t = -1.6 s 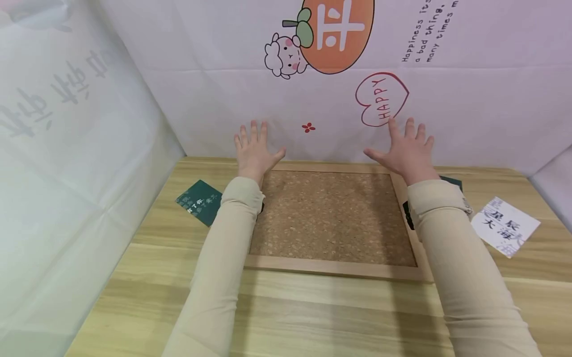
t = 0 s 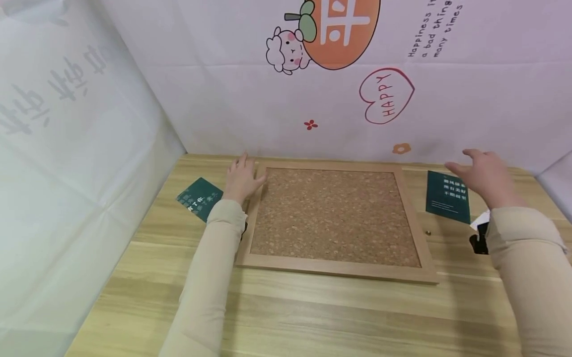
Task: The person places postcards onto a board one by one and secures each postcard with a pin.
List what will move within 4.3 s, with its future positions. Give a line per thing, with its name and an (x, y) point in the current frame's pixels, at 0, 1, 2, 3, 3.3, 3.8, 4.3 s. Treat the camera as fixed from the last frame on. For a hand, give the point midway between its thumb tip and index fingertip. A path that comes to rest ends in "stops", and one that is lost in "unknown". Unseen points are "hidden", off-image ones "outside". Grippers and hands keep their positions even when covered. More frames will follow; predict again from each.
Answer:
white postcard with Chinese characters: (482, 221) (482, 221) (500, 219) (501, 220) (501, 220) (504, 218) (510, 213)
left hand: (266, 165) (268, 178) unknown
right hand: (462, 156) (494, 200) (514, 229) (524, 233) (525, 228) (521, 222) (529, 215)

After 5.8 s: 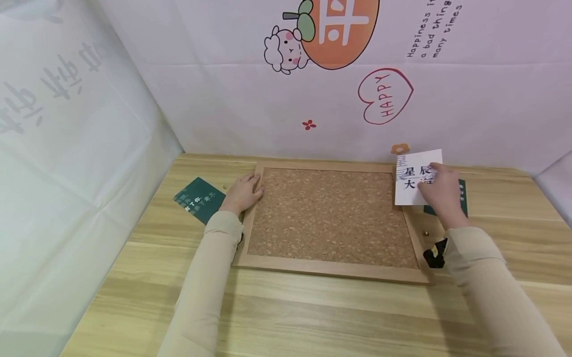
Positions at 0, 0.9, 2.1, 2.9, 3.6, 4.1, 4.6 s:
white postcard with Chinese characters: (418, 178) (365, 177) (311, 191) (291, 195) (289, 198) (286, 198) (278, 201)
right hand: (434, 174) (380, 173) (325, 185) (304, 190) (301, 193) (296, 192) (290, 199)

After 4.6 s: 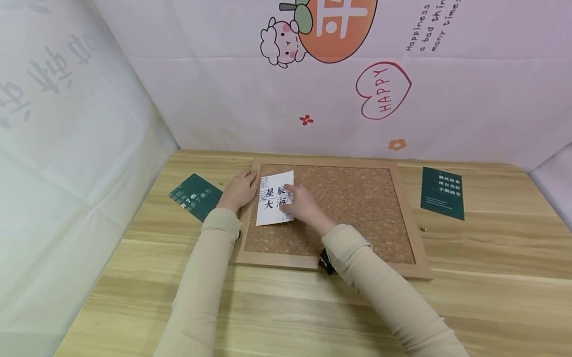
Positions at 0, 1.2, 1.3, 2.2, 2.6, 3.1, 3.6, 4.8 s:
right hand: (288, 195) (283, 205) stops

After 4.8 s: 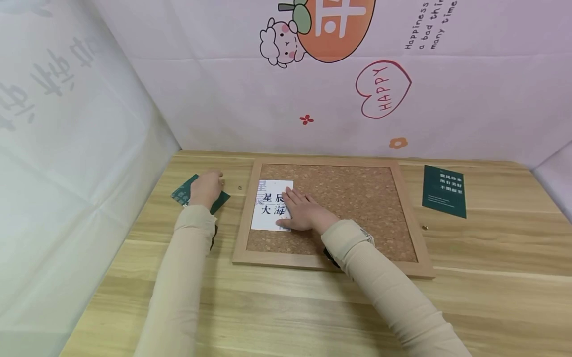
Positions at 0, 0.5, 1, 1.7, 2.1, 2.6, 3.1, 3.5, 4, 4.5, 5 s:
small brass thumbtack: (222, 183) (223, 183) (223, 184) (223, 185) (228, 179) (245, 174) (258, 171) (268, 173) (273, 179) stops
left hand: (227, 178) (229, 182) (229, 185) (229, 187) (235, 182) (251, 175) (263, 170) (272, 172) (278, 177) (281, 179) (282, 182)

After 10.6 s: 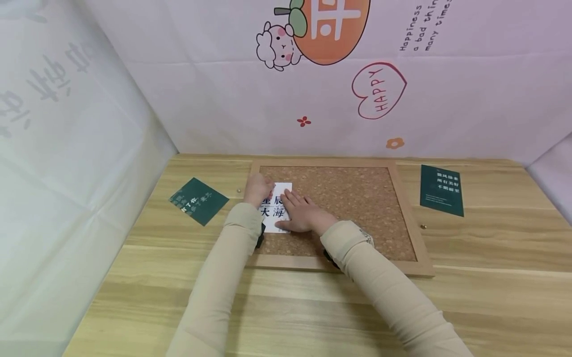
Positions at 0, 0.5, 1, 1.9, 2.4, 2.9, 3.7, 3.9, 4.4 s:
left hand: (279, 188) (279, 183) (264, 170) (264, 177) (265, 180) unknown

